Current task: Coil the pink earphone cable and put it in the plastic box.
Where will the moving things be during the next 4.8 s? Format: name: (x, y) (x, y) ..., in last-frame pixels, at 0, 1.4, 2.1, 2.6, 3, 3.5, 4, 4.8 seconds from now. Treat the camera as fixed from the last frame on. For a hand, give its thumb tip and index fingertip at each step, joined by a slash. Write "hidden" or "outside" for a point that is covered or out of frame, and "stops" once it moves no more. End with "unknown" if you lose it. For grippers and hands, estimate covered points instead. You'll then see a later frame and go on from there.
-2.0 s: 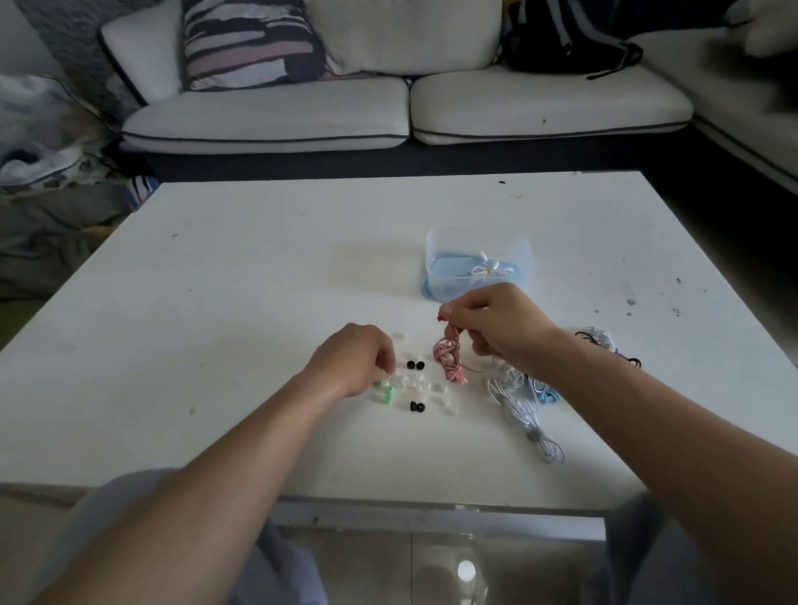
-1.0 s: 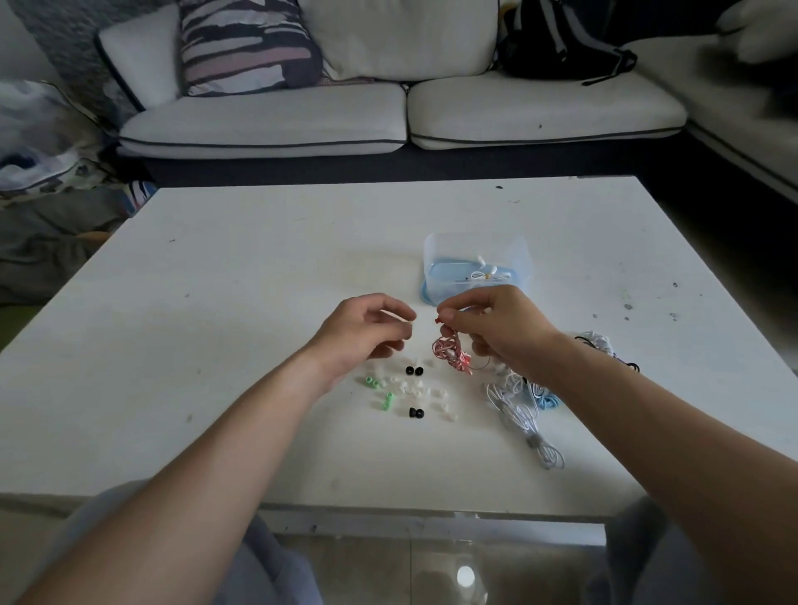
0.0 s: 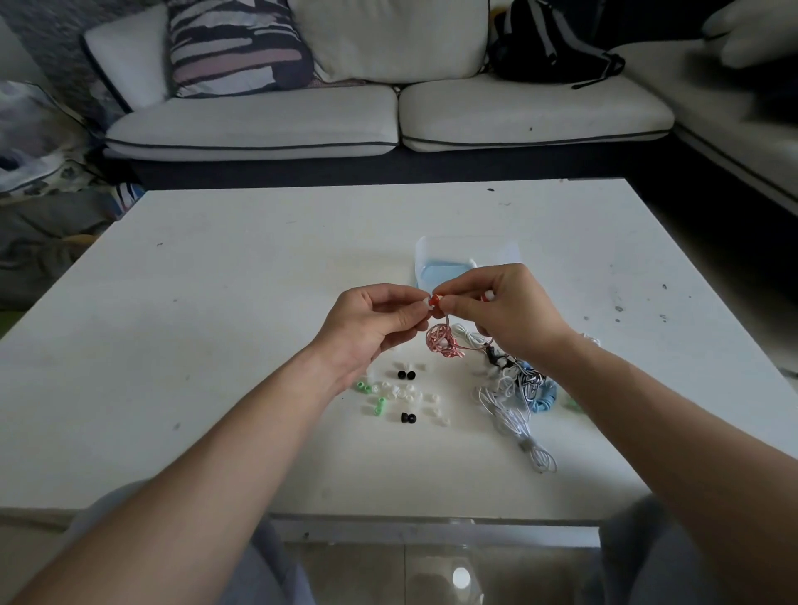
pink earphones: (443, 338) (440, 349) (441, 352) (442, 349) (444, 356) stops
left hand: (428, 308)/(430, 299) (433, 313)/(435, 306) (432, 317)/(436, 312) stops
right hand: (445, 301)/(437, 299) (440, 309)/(433, 307) stops

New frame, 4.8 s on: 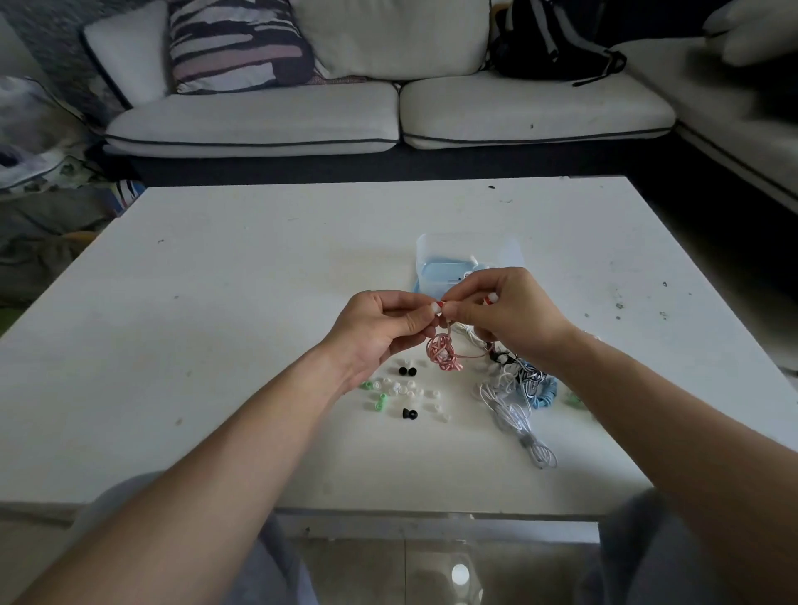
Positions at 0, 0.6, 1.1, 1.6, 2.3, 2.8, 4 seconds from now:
pink earphones: (443, 351) (454, 360) (448, 352) (451, 348) (450, 336) stops
white silicone ear tip: (435, 308) (440, 318) (437, 312) (439, 309) (439, 294) stops
left hand: (435, 313)/(439, 308) (438, 322)/(444, 319) (436, 316)/(440, 311) (437, 314)/(442, 309) (433, 301)/(440, 287) stops
right hand: (441, 308)/(445, 308) (445, 321)/(451, 317) (441, 316)/(447, 312) (446, 314)/(450, 308) (453, 293)/(453, 290) stops

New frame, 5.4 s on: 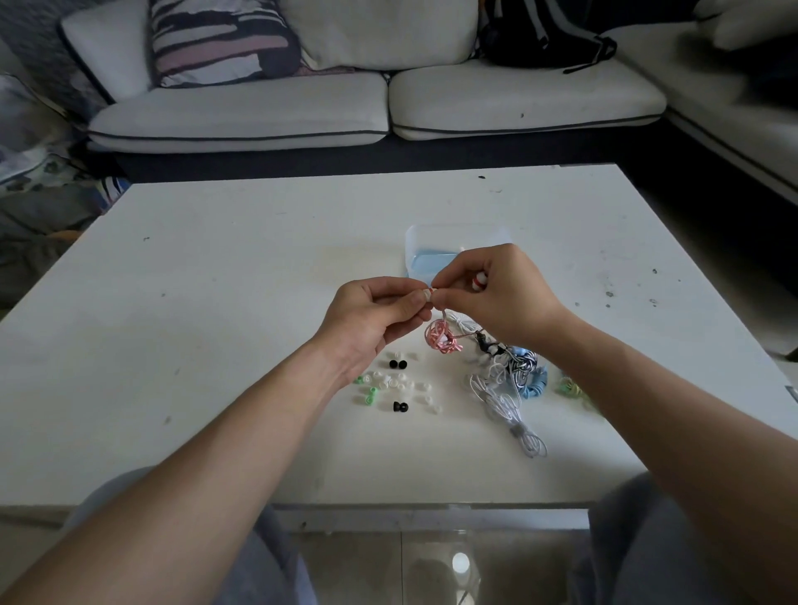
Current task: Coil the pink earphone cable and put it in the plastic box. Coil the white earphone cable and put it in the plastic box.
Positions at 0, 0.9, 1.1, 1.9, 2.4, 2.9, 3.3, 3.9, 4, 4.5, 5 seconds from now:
pink earphones: (441, 334) (434, 329) (435, 330) (453, 276) (446, 205) (439, 252) stops
white earphones: (465, 324) (465, 324) (465, 324) (465, 324) (465, 324) (465, 324) (465, 324) (447, 313) (455, 310) (466, 266) (459, 316)
left hand: (422, 299)/(426, 293) (421, 288)/(429, 282) (427, 286)/(427, 282) (449, 266)/(468, 285) (438, 226)/(423, 228) (409, 249)/(423, 233) (424, 267)/(437, 264) (416, 298)/(426, 289) (412, 293)/(421, 284) (445, 276)/(458, 283) (431, 297)/(414, 290)
right hand: (431, 296)/(437, 295) (434, 287)/(436, 290) (432, 290)/(436, 291) (461, 229)/(452, 226) (468, 193)/(467, 191) (470, 231)/(469, 236) (505, 246)/(483, 249) (451, 319)/(457, 318) (449, 307)/(459, 310) (467, 254)/(461, 258) (446, 298)/(433, 290)

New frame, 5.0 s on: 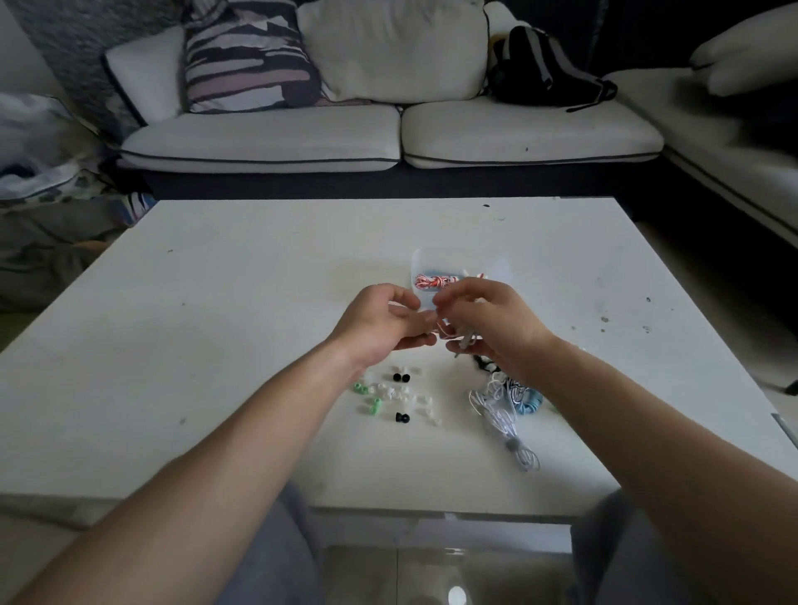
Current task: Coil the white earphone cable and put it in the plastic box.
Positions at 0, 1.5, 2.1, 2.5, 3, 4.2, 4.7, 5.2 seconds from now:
white earphones: (459, 333) (472, 311) (478, 309) (479, 314) (463, 327) (461, 328) (461, 323) (462, 315)
white silicone ear tip: hidden hidden hidden (405, 382) (419, 305) (422, 309) (427, 304) hidden
left hand: (434, 315)/(419, 308) (396, 383)/(406, 382) (399, 387)/(410, 387) (398, 366)/(412, 368) (415, 309)/(420, 301) (420, 314)/(422, 304) (414, 307)/(423, 304) (427, 319)/(420, 308)
right hand: (448, 316)/(436, 308) (458, 278)/(453, 285) (458, 286)/(454, 286) (458, 290)/(455, 292) (429, 308)/(429, 308) (429, 311)/(425, 316) (433, 301)/(429, 306) (447, 290)/(445, 287)

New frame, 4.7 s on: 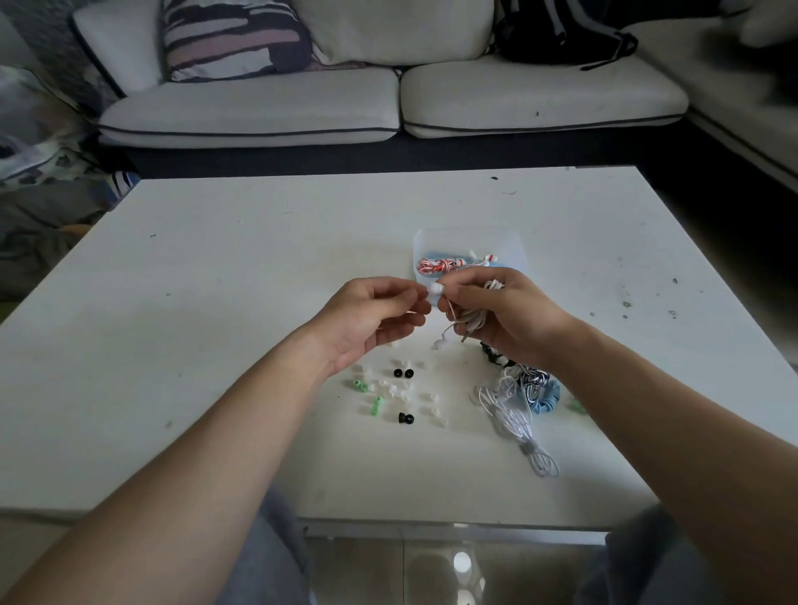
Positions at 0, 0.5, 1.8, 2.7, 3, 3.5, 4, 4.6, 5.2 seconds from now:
white earphones: (471, 317) (472, 307) (449, 351) (452, 323) (451, 321) (450, 323) (452, 325) (455, 326) (459, 329)
white silicone ear tip: hidden hidden (381, 388) (393, 292) (399, 290) (403, 293) (405, 299) (408, 303) (412, 309)
left hand: (418, 298)/(427, 294) (432, 311)/(424, 299) (371, 393)/(374, 388) (395, 306)/(392, 288) (394, 306)/(398, 284) (396, 301)/(400, 285) (396, 304)/(399, 289) (402, 307)/(406, 295) (405, 313)/(409, 301)
right hand: (440, 293)/(435, 298) (455, 278)/(453, 274) (410, 334)/(415, 328) (422, 298)/(424, 297) (420, 296)/(417, 296) (416, 299)/(416, 299) (416, 303)/(418, 302) (418, 308)/(418, 308) (418, 312)/(418, 312)

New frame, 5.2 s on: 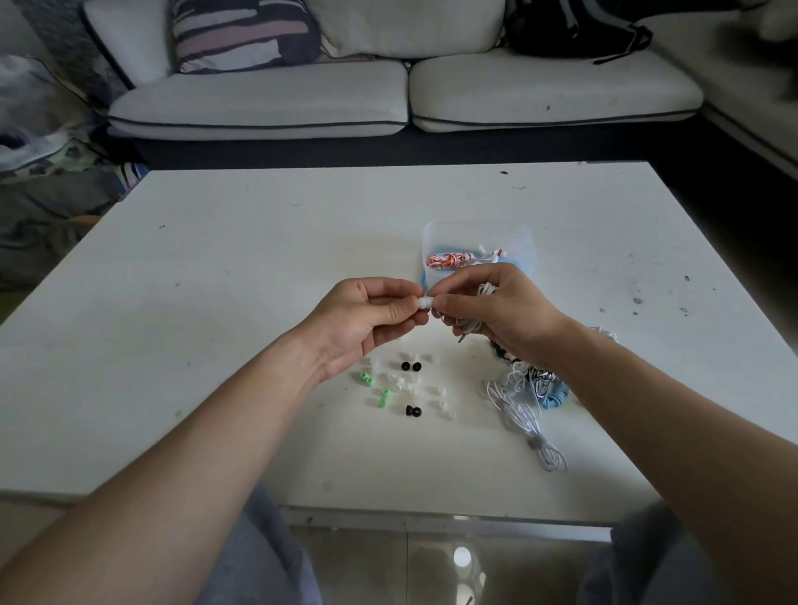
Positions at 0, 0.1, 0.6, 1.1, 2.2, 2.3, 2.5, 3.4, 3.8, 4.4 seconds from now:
white earphones: (470, 322) (470, 322) (470, 322) (468, 323) (470, 314) (470, 311) (473, 304) (478, 258) stops
white silicone ear tip: (423, 302) (423, 300) (425, 302) (426, 299) (432, 283) (436, 277) (442, 268) hidden hidden hidden
left hand: (415, 305)/(420, 293) (415, 305)/(422, 291) (418, 306)/(423, 294) (422, 304)/(427, 292) (413, 279)/(432, 279) (428, 291)/(447, 294) (449, 287)/(463, 297) (441, 242)/(453, 232) (461, 269)/(475, 264) (496, 357)/(502, 349)
right hand: (429, 305)/(430, 305) (432, 305)/(432, 304) (436, 306)/(432, 306) (436, 304)/(430, 303) (440, 288)/(436, 289) (441, 281)/(439, 283) (447, 273)/(447, 273) (485, 214)/(486, 225) (518, 241)/(508, 251) (532, 359)/(525, 311)

